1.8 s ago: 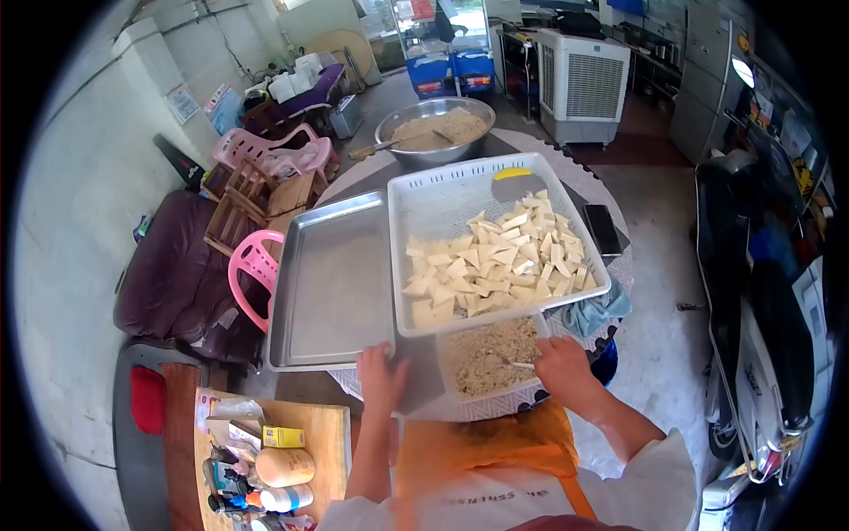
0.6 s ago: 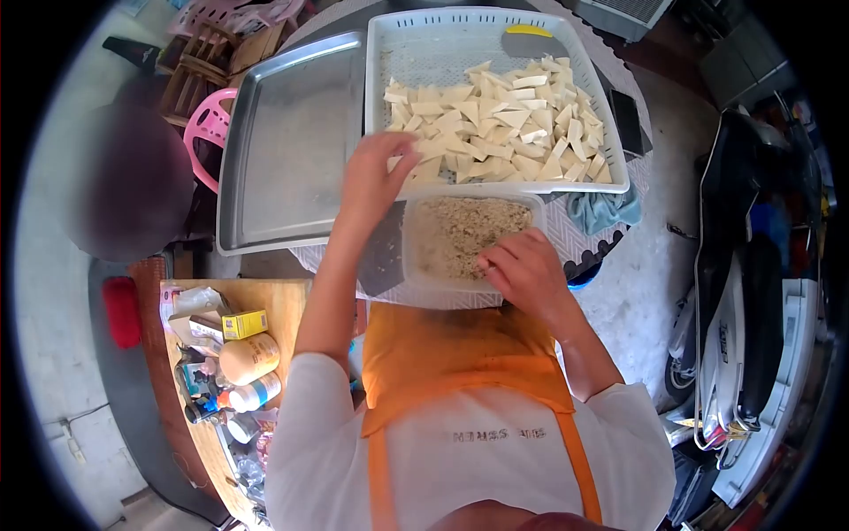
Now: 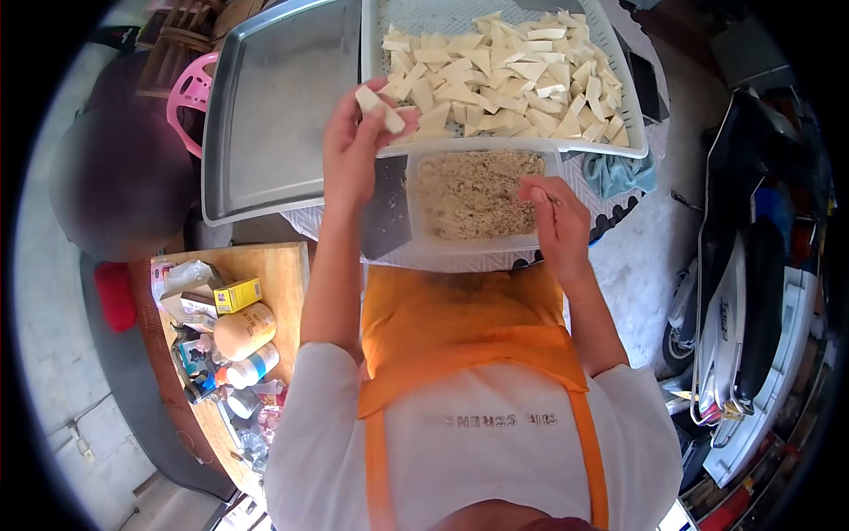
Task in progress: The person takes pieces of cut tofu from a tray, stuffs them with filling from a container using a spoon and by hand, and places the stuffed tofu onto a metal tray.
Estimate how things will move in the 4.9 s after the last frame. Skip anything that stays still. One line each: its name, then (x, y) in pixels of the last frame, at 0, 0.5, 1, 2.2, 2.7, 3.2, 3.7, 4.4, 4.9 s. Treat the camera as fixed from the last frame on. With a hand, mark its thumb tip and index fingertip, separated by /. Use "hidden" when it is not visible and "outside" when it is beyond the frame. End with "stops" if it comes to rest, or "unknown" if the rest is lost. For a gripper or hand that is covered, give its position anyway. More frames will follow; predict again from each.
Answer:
metal spoon: (536, 194) (533, 212) (510, 230) (513, 172) (519, 193) (582, 186) (538, 188) (519, 188) (569, 192)
triangular tofu piece: (379, 109) (432, 179) (449, 183) (415, 180) (482, 185) (466, 183) (470, 187) (448, 178) (461, 189)
left hand: (384, 111)/(388, 87) (434, 172)/(444, 134) (449, 187)/(454, 142) (418, 189)/(431, 150) (483, 194)/(497, 167) (477, 180)/(486, 164) (458, 158)/(486, 163) (421, 149)/(463, 155) (456, 150)/(465, 192)
right hand: (531, 193)/(527, 186) (530, 211)/(526, 209) (510, 229)/(506, 220) (526, 160)/(506, 166) (505, 192)/(505, 189) (595, 178)/(581, 180) (559, 180)/(540, 181) (536, 179)/(519, 182) (590, 183)/(573, 184)

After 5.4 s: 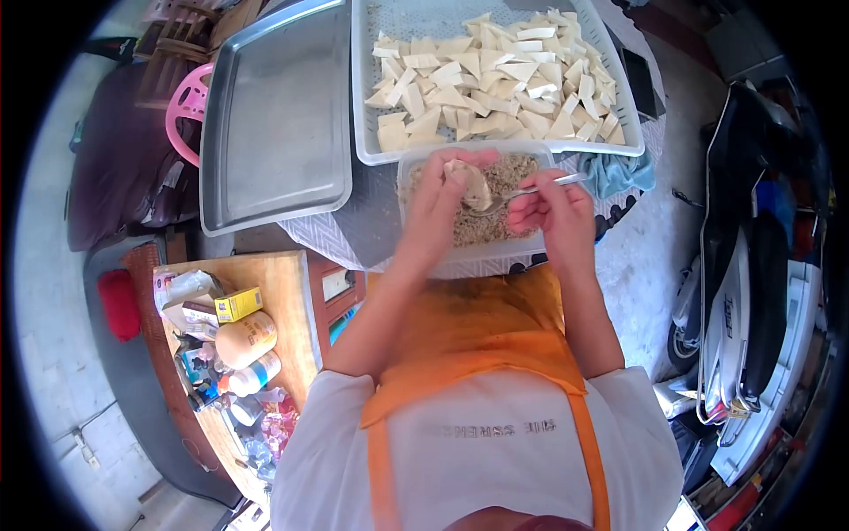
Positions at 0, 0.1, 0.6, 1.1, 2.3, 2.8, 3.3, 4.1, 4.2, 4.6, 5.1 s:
metal spoon: (528, 190) (543, 178) (554, 182) (537, 189) (517, 190) (531, 193) (530, 194) (539, 192) (526, 189) (517, 192) (500, 233)
triangular tofu piece: (470, 185) (465, 177) (447, 204) (447, 198) (327, 182) stops
triangular tofu piece: hidden hidden hidden hidden hidden hidden (379, 115) (398, 76) (411, 114) (455, 175) (445, 179)
left hand: (462, 170)/(475, 159) (465, 180)/(470, 156) (446, 161)/(467, 179) (444, 159)/(466, 192) (327, 160)/(332, 165) (388, 137)/(388, 123) (383, 118)/(380, 111) (391, 84)/(396, 67) (405, 121)/(406, 97) (458, 189)/(462, 152) (448, 184)/(454, 143)
right hand: (545, 177)/(527, 185) (564, 164)/(544, 172) (568, 172)/(552, 176) (552, 179)/(537, 181) (529, 181)/(517, 181) (543, 184)/(530, 184) (541, 187)/(530, 185) (548, 186)/(535, 186) (537, 185)/(524, 185) (521, 192)/(516, 183) (501, 233)/(496, 221)

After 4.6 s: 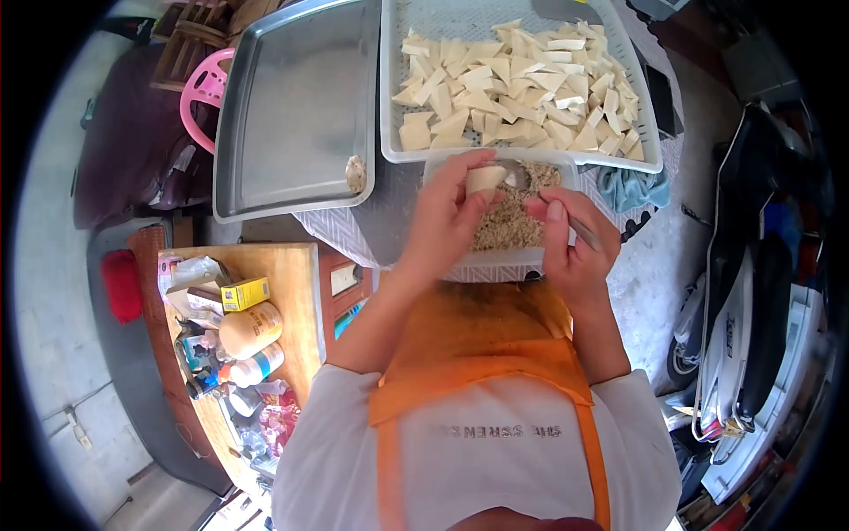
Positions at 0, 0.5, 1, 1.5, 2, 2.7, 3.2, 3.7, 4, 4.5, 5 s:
metal spoon: (548, 203) (529, 243) (519, 231) (510, 200) (546, 189) (585, 183) (535, 204) (577, 189) (567, 195) (569, 200) (590, 198)
triangular tofu piece: (484, 181) (474, 183) (485, 198) (454, 187) (485, 191) (483, 195) (487, 203) (476, 200) (479, 202) (483, 205) (487, 209)
left hand: (486, 194)/(493, 158) (477, 188)/(485, 148) (480, 200)/(500, 174) (458, 184)/(472, 165) (482, 194)/(504, 171) (485, 179)/(498, 178) (460, 162)/(497, 177) (465, 166)/(495, 171) (483, 169)/(492, 204) (483, 173)/(489, 215) (488, 178)/(505, 189)
right hand: (551, 203)/(548, 194) (529, 242)/(527, 230) (512, 233)/(510, 220) (498, 204)/(488, 216) (548, 181)/(538, 183) (595, 168)/(583, 175) (547, 197)/(532, 197) (595, 184)/(575, 184) (589, 188)/(570, 189) (592, 194)/(573, 195) (611, 192)/(592, 191)

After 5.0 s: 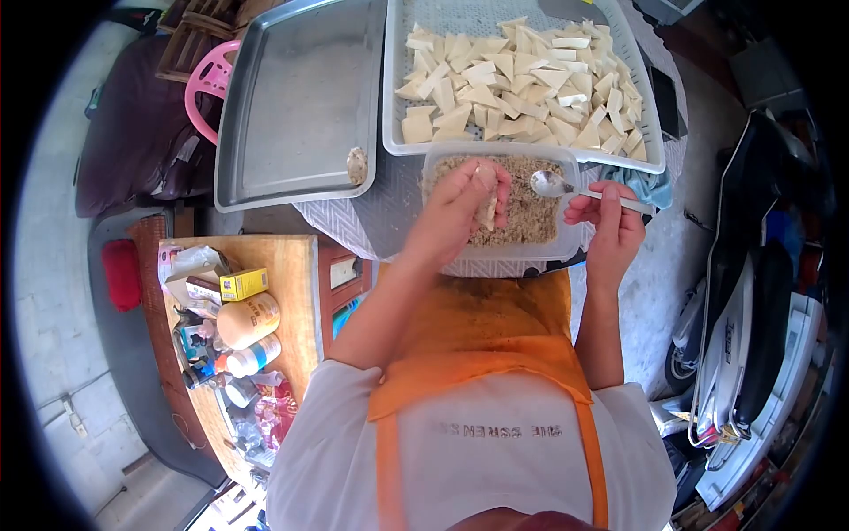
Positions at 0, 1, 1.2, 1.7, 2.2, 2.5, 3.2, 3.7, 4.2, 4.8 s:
metal spoon: (590, 194) (531, 190) (528, 189) (549, 189) (544, 197) (544, 199) (545, 199) (546, 198) (549, 196) (546, 205)
triangular tofu piece: (487, 202) (477, 197) (475, 196) (469, 185) (408, 175) (379, 172) (331, 167) stops
left hand: (488, 171)/(505, 183) (456, 150)/(498, 167) (453, 147)/(497, 165) (439, 146)/(487, 165) (441, 143)/(452, 184) (331, 124)/(337, 117) (331, 169)/(336, 155) (325, 141)/(327, 134) (438, 78)/(437, 67) (412, 107)/(420, 102)
right hand: (612, 189)/(593, 187) (540, 184)/(527, 185) (551, 183)/(531, 182) (573, 184)/(553, 183) (554, 188)/(544, 191) (555, 193)/(543, 193) (557, 193)/(546, 194) (557, 190)/(546, 191) (559, 190)/(547, 194) (536, 182)/(540, 189)

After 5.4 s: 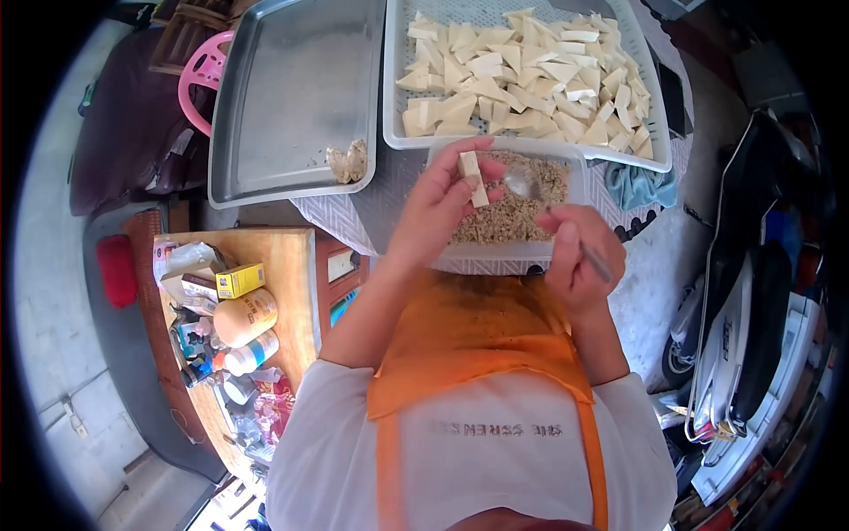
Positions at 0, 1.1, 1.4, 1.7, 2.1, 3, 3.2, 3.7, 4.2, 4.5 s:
metal spoon: (552, 219) (537, 184) (561, 190) (542, 200) (603, 196) (542, 207) (544, 200) (590, 186) (563, 198) (564, 200)
triangular tofu piece: (472, 179) (447, 170) (494, 184) (511, 185) (491, 189) (493, 194) (491, 196) (476, 188) (488, 205) (492, 198)
left hand: (475, 183)/(487, 143) (444, 179)/(467, 145) (488, 193)/(518, 166) (507, 192)/(523, 164) (495, 182)/(512, 170) (467, 150)/(509, 163) (470, 152)/(509, 169) (457, 144)/(492, 173) (489, 159)/(504, 199) (494, 158)/(517, 178)
right hand: (560, 221)/(558, 219) (552, 172)/(530, 178) (576, 183)/(562, 184) (524, 195)/(529, 191) (619, 188)/(604, 189) (559, 199)/(545, 202) (562, 192)/(546, 191) (616, 184)/(594, 180) (576, 192)/(564, 194) (574, 192)/(563, 194)

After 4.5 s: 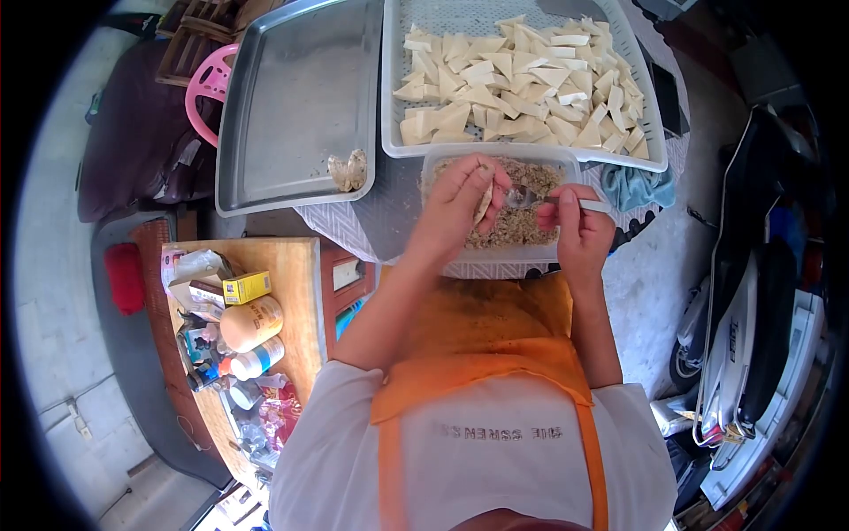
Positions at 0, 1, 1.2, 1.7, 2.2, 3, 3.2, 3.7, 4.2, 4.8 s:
metal spoon: (556, 200) (571, 191) (569, 187) (551, 195) (540, 204) (556, 191) (552, 194) (570, 202) (569, 196) (540, 203)
triangular tofu piece: (483, 200) (487, 184) (480, 176) (484, 184) (488, 194) (474, 197) (473, 193) (473, 185) (381, 171) (315, 166)
left hand: (484, 162)/(508, 181) (498, 190)/(502, 165) (494, 180)/(503, 171) (471, 156)/(482, 196) (475, 157)/(492, 170) (470, 158)/(486, 180) (475, 159)/(481, 200) (434, 140)/(483, 157) (389, 130)/(407, 157) (314, 157)/(320, 150)
right hand: (565, 193)/(554, 195) (594, 178)/(576, 182) (590, 176)/(571, 181) (563, 186)/(551, 188) (555, 190)/(541, 196) (566, 184)/(554, 186) (564, 186)/(551, 188) (591, 198)/(575, 196) (592, 192)/(574, 191) (549, 197)/(539, 199)

